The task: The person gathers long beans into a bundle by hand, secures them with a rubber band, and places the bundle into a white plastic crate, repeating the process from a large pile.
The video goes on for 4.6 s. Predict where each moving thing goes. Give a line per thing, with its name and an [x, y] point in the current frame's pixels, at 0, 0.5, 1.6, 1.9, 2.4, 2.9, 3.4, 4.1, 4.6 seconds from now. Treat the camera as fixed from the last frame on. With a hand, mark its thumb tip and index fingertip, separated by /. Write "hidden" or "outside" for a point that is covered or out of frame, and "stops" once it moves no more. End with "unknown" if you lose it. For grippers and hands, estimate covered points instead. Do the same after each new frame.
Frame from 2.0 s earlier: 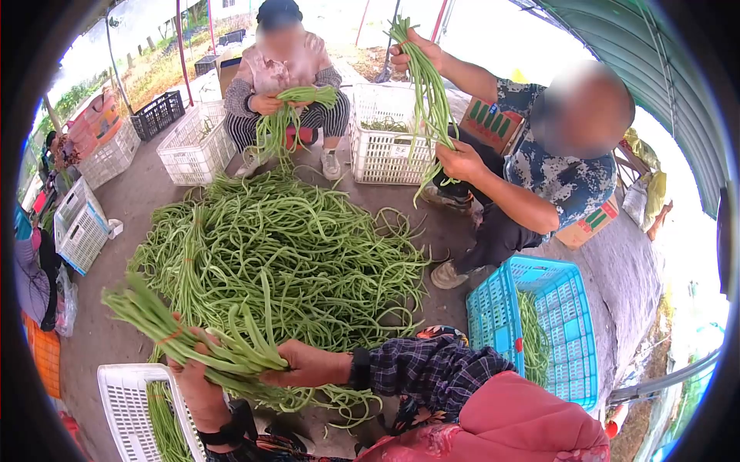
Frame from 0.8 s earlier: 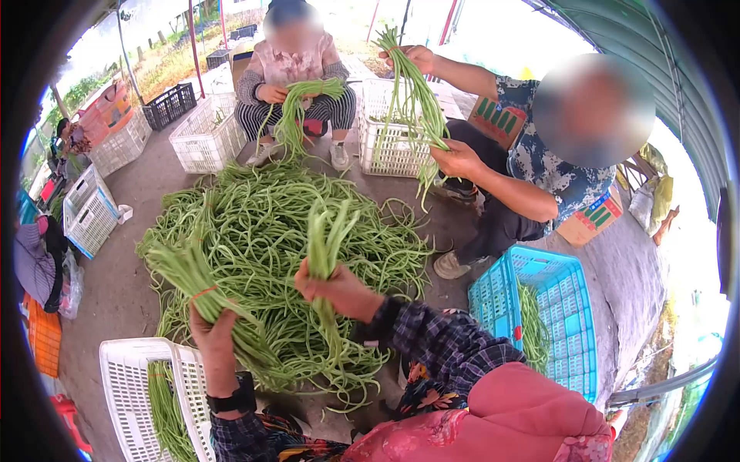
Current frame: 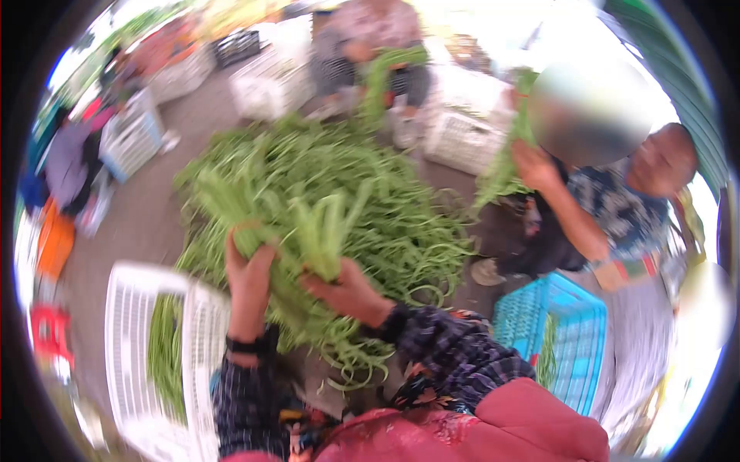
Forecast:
rubber-banded bundle of long beans: [264, 252] [242, 279] [186, 297] [199, 293] [239, 270] [251, 271] [230, 266] [287, 260] [310, 265]
handful of loose long beans: [324, 263] [385, 277] [479, 254] [493, 256] [615, 326] [597, 374] hidden hidden hidden
left hand: [267, 252]/[250, 231] [226, 253]/[227, 236] [135, 304]/[146, 289] [149, 291]/[161, 279] [186, 249]/[202, 240] [193, 243]/[209, 237] [196, 239]/[217, 223] [280, 251]/[288, 232] [283, 249]/[299, 238]
right hand: [299, 286]/[297, 278] [430, 211]/[419, 218] [531, 228]/[523, 232] [527, 231]/[521, 231] [705, 328]/[700, 317] [605, 349]/[612, 343] [573, 273]/[568, 233] [301, 262]/[295, 245] [338, 242]/[326, 231]

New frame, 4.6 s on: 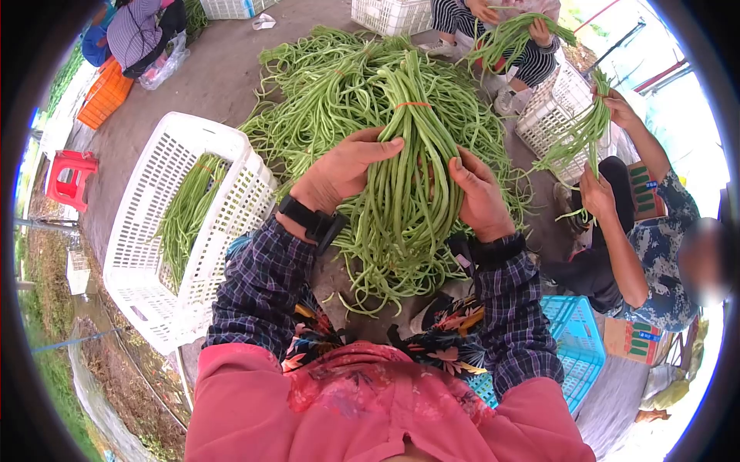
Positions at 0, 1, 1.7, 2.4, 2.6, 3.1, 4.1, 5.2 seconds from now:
rubber-banded bundle of long beans: [413, 167] [403, 162] [419, 154] [402, 161] [401, 170] [390, 169] [360, 131] [223, 138]
single long bean: hidden hidden hidden hidden hidden hidden [418, 175] [595, 286]
left hand: [399, 136]/[413, 136] [406, 133]/[409, 125] [388, 112]/[420, 105] [392, 105]/[414, 115] [412, 127]/[418, 113] [399, 127]/[411, 127] [324, 85]/[338, 84] [178, 111]/[187, 108]
right hand: [455, 158]/[440, 143] [433, 155]/[428, 123] [438, 146]/[421, 133] [433, 150]/[427, 133] [433, 150]/[426, 135] [440, 144]/[432, 134] [434, 200]/[433, 179] [626, 280]/[620, 270]

